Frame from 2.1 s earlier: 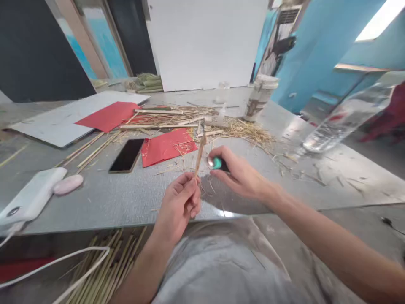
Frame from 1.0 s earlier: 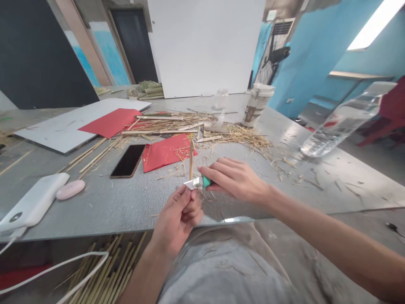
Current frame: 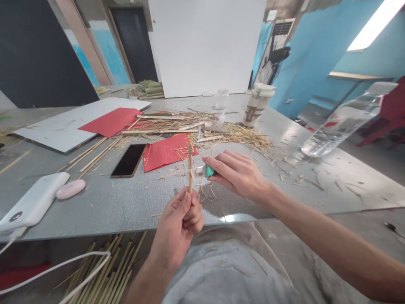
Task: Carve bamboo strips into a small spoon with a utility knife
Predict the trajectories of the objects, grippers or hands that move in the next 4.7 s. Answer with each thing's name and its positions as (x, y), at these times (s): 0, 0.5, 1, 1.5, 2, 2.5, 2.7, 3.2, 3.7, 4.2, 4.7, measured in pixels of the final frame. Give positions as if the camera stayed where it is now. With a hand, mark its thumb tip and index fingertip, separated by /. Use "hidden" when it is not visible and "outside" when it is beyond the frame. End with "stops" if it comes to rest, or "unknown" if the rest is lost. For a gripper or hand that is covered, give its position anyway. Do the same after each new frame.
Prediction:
short bamboo strip: (190, 169) (191, 172) (193, 174) (194, 172) (200, 180) (201, 182) (201, 181) (198, 178) (196, 178) (201, 182) (200, 181)
green and black utility knife: (209, 171) (211, 167) (211, 176) (211, 186) (219, 170) (217, 172) (217, 171) (215, 185) (213, 190) (219, 173) (221, 173)
left hand: (192, 189)/(193, 206) (192, 192)/(192, 209) (197, 194)/(195, 213) (195, 197)/(195, 216) (199, 205)/(201, 225) (203, 208)/(202, 227) (199, 204)/(201, 224) (198, 203)/(200, 220) (199, 201)/(200, 221) (202, 203)/(204, 225) (201, 200)/(203, 221)
right hand: (208, 178)/(203, 163) (210, 174)/(204, 158) (212, 183)/(201, 163) (210, 193)/(201, 174) (218, 181)/(209, 162) (216, 180)/(208, 162) (215, 179)/(209, 160) (215, 192)/(204, 173) (213, 199)/(203, 179) (217, 180)/(210, 162) (220, 180)/(209, 164)

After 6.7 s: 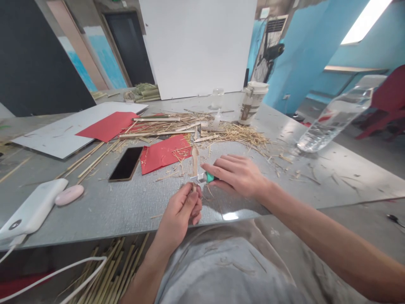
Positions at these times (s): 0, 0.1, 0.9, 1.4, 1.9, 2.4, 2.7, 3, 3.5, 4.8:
short bamboo strip: (194, 169) (195, 169) (193, 169) (193, 167) (191, 167) (191, 172) (189, 169) (191, 172) (191, 175) (191, 179)
green and black utility knife: (211, 177) (210, 176) (209, 181) (211, 177) (210, 174) (210, 171) (208, 166) (208, 171) (208, 175) (205, 176)
left hand: (199, 187)/(201, 199) (199, 187)/(200, 200) (195, 184)/(197, 196) (194, 188)/(197, 201) (194, 187)/(196, 200) (193, 193)/(195, 207) (194, 185)/(195, 200) (196, 179)/(196, 198) (197, 181)/(192, 180) (197, 186)/(189, 185)
right hand: (210, 183)/(203, 168) (209, 183)/(204, 167) (207, 189)/(199, 174) (210, 184)/(203, 167) (209, 181)/(201, 163) (208, 180)/(200, 161) (206, 175)/(200, 160) (206, 177)/(200, 162) (207, 182)/(201, 166) (203, 182)/(200, 168)

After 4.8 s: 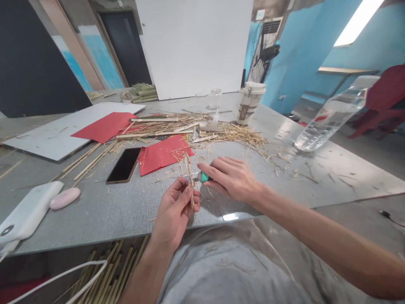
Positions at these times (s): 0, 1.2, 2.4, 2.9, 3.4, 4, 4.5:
short bamboo strip: (190, 180) (193, 185) (196, 187) (195, 186) stops
green and black utility knife: (205, 177) (208, 168) (221, 185) (217, 186) (213, 187) (221, 193) (219, 190)
left hand: (197, 187)/(189, 185) (201, 184)/(195, 187) (192, 192)/(192, 199) (191, 193)/(190, 198) (192, 192)/(190, 195) (190, 189)/(189, 191) (190, 188)/(190, 191)
right hand: (203, 183)/(200, 168) (207, 173)/(203, 160) (219, 186)/(210, 186) (216, 188)/(206, 186) (215, 189)/(203, 185) (207, 184)/(200, 185) (212, 187)/(204, 189)

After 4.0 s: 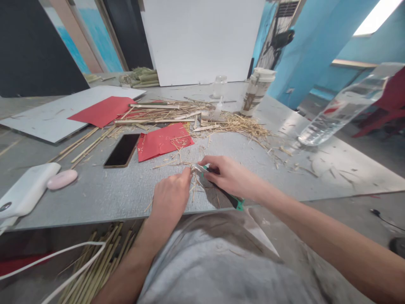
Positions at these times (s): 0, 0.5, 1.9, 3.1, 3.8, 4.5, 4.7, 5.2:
short bamboo strip: (192, 171) (191, 173) (197, 167) (195, 175) (178, 164) (174, 153) (181, 146) (187, 146)
green and black utility knife: (219, 182) (218, 179) (216, 159) (225, 156) (220, 169) (214, 161) (218, 160) (205, 169)
left hand: (188, 177)/(187, 179) (189, 176)/(188, 179) (193, 170)/(194, 176) (198, 179)/(198, 174) (177, 155)/(176, 162) (194, 162)/(196, 165) (193, 164)/(193, 170) (192, 167)/(192, 173)
right hand: (206, 172)/(198, 173) (210, 176)/(203, 177) (199, 158)/(202, 149) (209, 144)/(211, 139) (199, 175)/(203, 166) (198, 169)/(205, 164) (202, 163)/(206, 160) (205, 169)/(204, 171)

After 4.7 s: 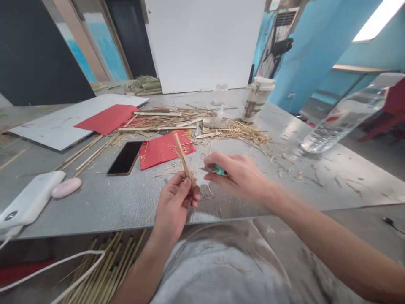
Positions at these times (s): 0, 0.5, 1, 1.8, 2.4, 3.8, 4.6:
short bamboo strip: (182, 157) (188, 157) (188, 160) (193, 156) (191, 157) (201, 135) (201, 132)
green and black utility knife: (220, 171) (206, 179) (206, 168) (208, 178) (226, 157) (212, 146) (212, 152)
left hand: (195, 176)/(194, 181) (194, 179)/(193, 184) (194, 187)/(194, 195) (195, 177)/(197, 181) (193, 177)/(192, 185) (204, 151)/(199, 157) (202, 150)/(199, 154)
right hand: (204, 174)/(207, 170) (206, 180)/(205, 181) (206, 164)/(207, 165) (204, 182)/(203, 179) (223, 161)/(218, 157) (208, 149)/(212, 143) (207, 158)/(207, 150)

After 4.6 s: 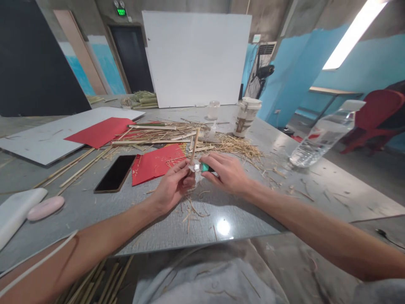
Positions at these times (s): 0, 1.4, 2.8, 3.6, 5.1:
short bamboo strip: (194, 148) (199, 149) (202, 153) (206, 165) (198, 149)
green and black utility knife: (205, 167) (210, 162) (244, 128) (226, 135) (211, 159)
left hand: (195, 165)/(192, 169) (197, 168)/(195, 175) (201, 170)/(196, 183) (205, 178)/(199, 188) (194, 163)/(192, 173)
right hand: (200, 173)/(200, 165) (205, 169)/(208, 160) (241, 129)/(241, 136) (224, 142)/(223, 142) (205, 167)/(207, 159)

